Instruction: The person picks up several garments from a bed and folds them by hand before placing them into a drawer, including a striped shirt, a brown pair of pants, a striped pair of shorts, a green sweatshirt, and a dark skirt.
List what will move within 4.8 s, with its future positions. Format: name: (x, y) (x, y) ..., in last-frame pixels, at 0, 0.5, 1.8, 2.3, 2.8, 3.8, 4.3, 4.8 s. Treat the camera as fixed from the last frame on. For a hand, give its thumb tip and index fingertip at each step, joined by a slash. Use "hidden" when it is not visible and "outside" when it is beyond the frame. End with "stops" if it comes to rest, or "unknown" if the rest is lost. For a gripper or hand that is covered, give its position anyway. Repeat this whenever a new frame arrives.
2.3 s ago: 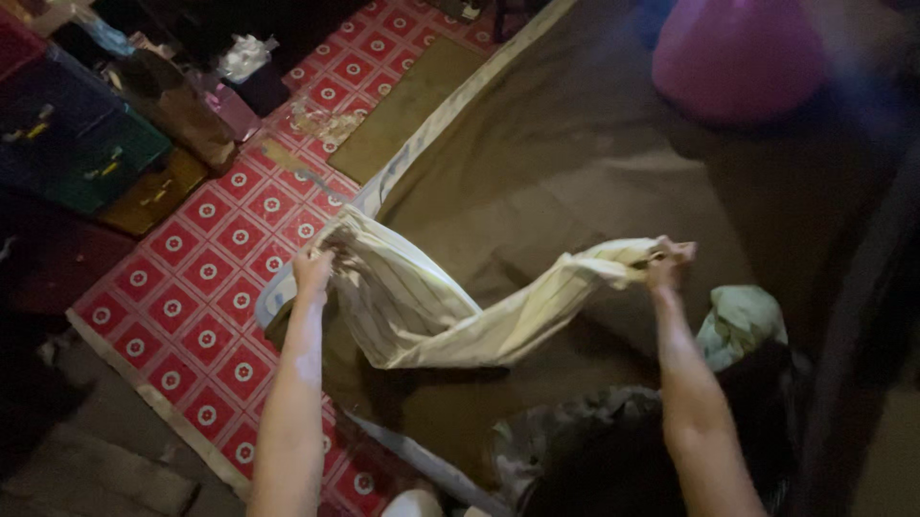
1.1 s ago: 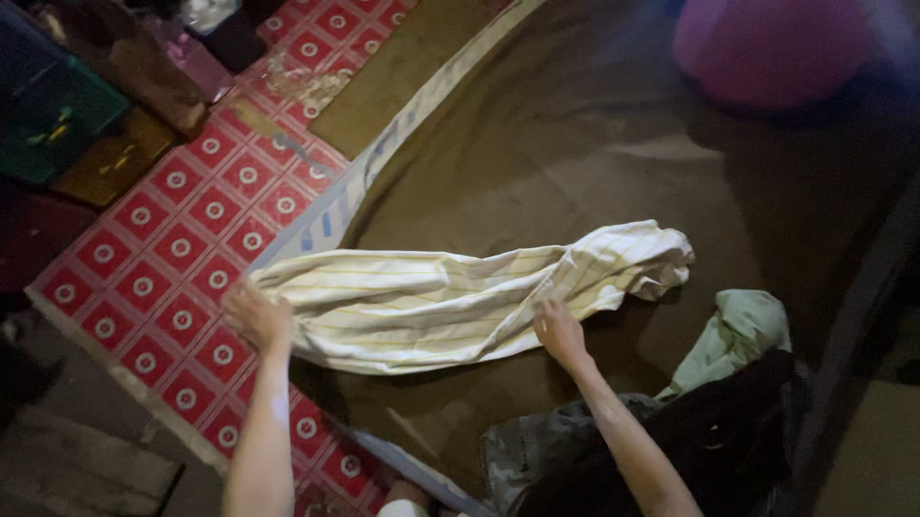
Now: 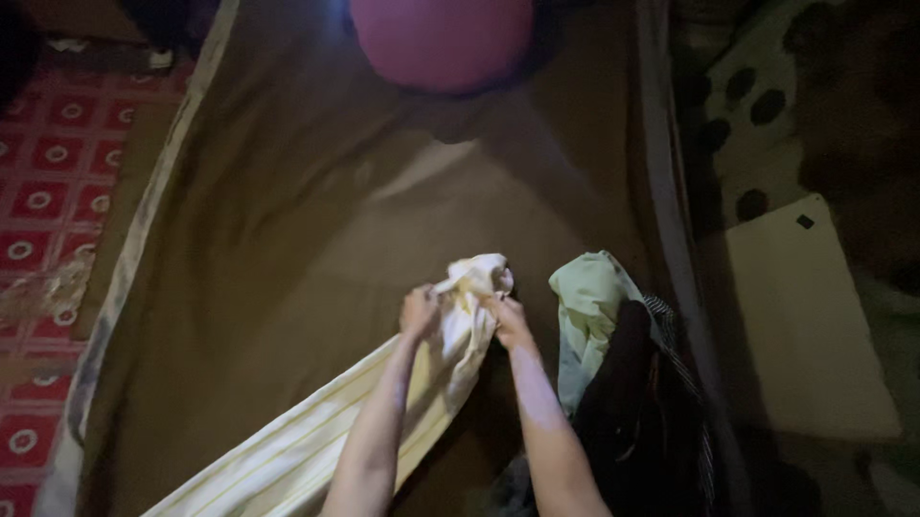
white pants with yellow stripes: (331, 438) (339, 370) (298, 452) (277, 487) outside (311, 418) (319, 428) (300, 452)
left hand: (437, 292)/(438, 292) (452, 252)/(432, 236) (253, 439)/(231, 423) outside outside (189, 515)/(180, 500) (161, 453)/(163, 449) (171, 470)/(166, 469)
right hand: (489, 292)/(486, 291) (526, 286)/(527, 292) (377, 388)/(369, 367) (254, 404)/(255, 395) outside (330, 429)/(373, 402) outside outside

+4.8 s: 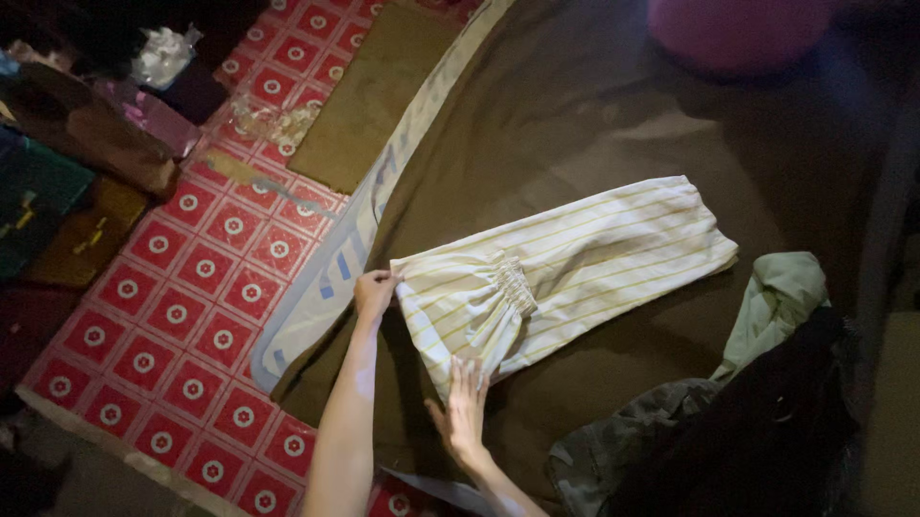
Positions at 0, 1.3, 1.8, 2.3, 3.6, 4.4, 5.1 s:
left hand: (400, 277)/(392, 277) (522, 290)/(526, 263) (446, 238)/(440, 226) (442, 244)/(438, 241) (466, 215)/(457, 211) (526, 210)/(519, 211) (448, 220)/(443, 216)
right hand: (434, 403)/(457, 363) (598, 275)/(592, 273) (559, 236)/(557, 222) (525, 221)/(526, 209) (573, 242)/(575, 244) (547, 300)/(559, 296) (492, 355)/(493, 338)

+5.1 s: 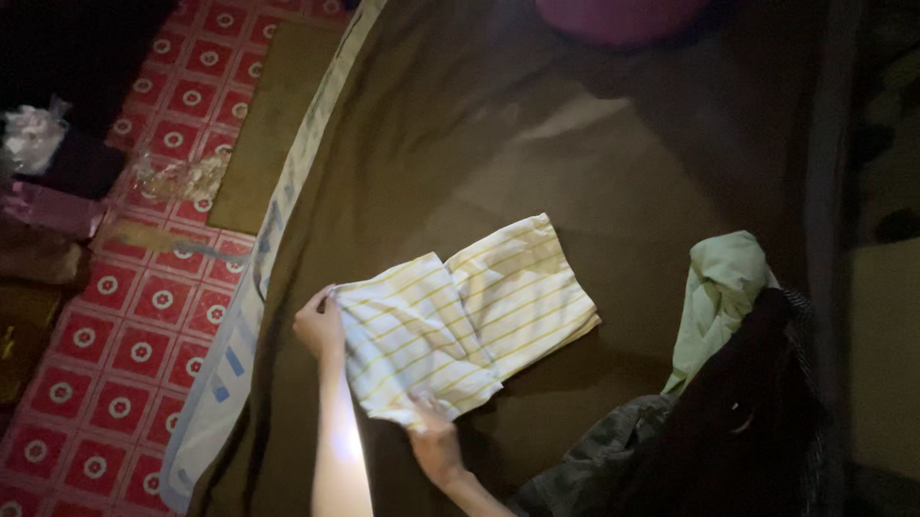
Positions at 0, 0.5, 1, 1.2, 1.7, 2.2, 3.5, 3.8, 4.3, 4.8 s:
white pants with yellow stripes: (460, 319) (544, 280) (538, 287) (534, 278) (526, 280) (535, 270) (533, 274) (533, 288) (522, 324) outside
left hand: (334, 290)/(329, 284) (480, 251)/(476, 233) (535, 237)/(526, 229) (490, 222)/(482, 220) (456, 233)/(455, 234) (435, 249)/(441, 245) (514, 241)/(491, 207) (508, 253)/(493, 239) (465, 339)/(441, 284) outside
right hand: (409, 425)/(408, 406) (608, 304)/(634, 304) (584, 303)/(591, 309) (590, 270)/(595, 259) (533, 210)/(535, 206) (487, 363)/(489, 309) (598, 315)/(644, 326) (541, 323)/(557, 316) (582, 336)/(561, 338) (373, 474)/(364, 422)

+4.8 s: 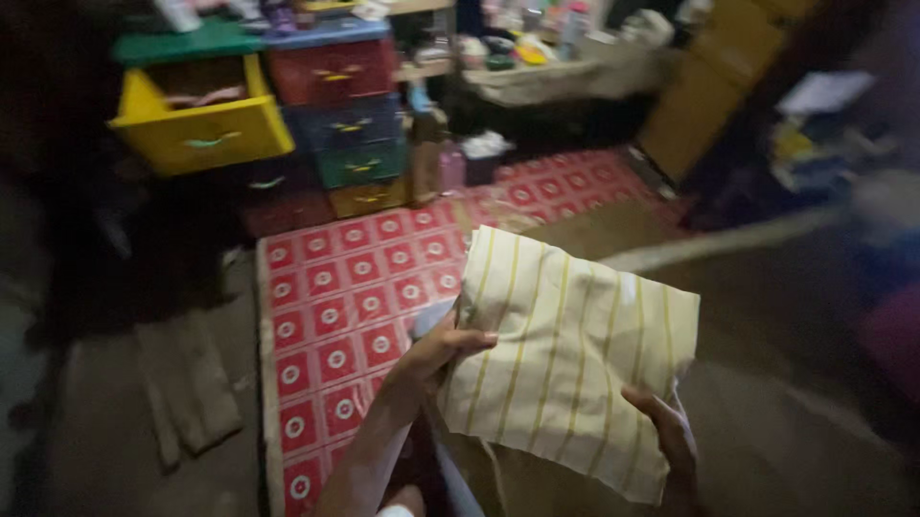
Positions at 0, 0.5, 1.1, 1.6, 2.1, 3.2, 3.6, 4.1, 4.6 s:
white pants with yellow stripes: (572, 359) (307, 233) (209, 77) (220, 101) (220, 115) hidden hidden hidden hidden
left hand: (492, 338)/(499, 291) (225, 241)/(235, 223) (151, 77)/(171, 83) (186, 121)/(171, 100) (187, 129)/(177, 106) (317, 234)/(341, 248) (370, 479)/(399, 500) outside outside
right hand: (635, 395)/(630, 376) (369, 222)/(368, 220) (248, 64)/(242, 70) (236, 89)/(231, 95) (244, 108)/(244, 113) (329, 375)/(330, 371) outside outside outside

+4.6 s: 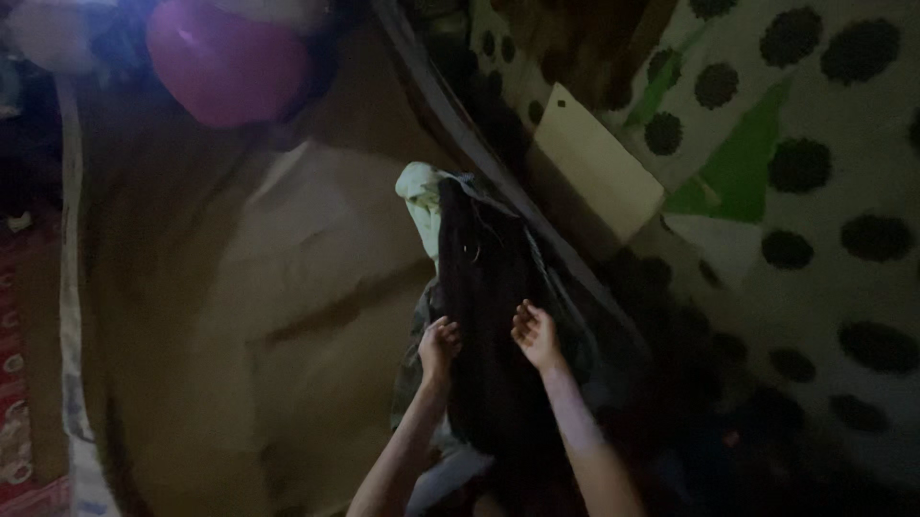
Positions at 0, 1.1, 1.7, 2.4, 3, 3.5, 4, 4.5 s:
dark brown pants: (492, 316) (461, 322) (312, 453) (248, 292) (415, 357) (420, 364) (354, 271) (367, 301)
left hand: (435, 322)/(445, 314) (397, 316)/(394, 306) (356, 440)/(298, 453) outside (398, 408)/(392, 413) (380, 381)/(362, 382) (314, 260)/(278, 245) (333, 387)/(292, 371)
right hand: (531, 303)/(524, 297) (440, 349)/(421, 333) (283, 389)/(285, 413) (318, 160)/(298, 156) (455, 283)/(466, 276) (414, 280)/(398, 278) (385, 227)/(380, 189) (424, 272)/(447, 265)

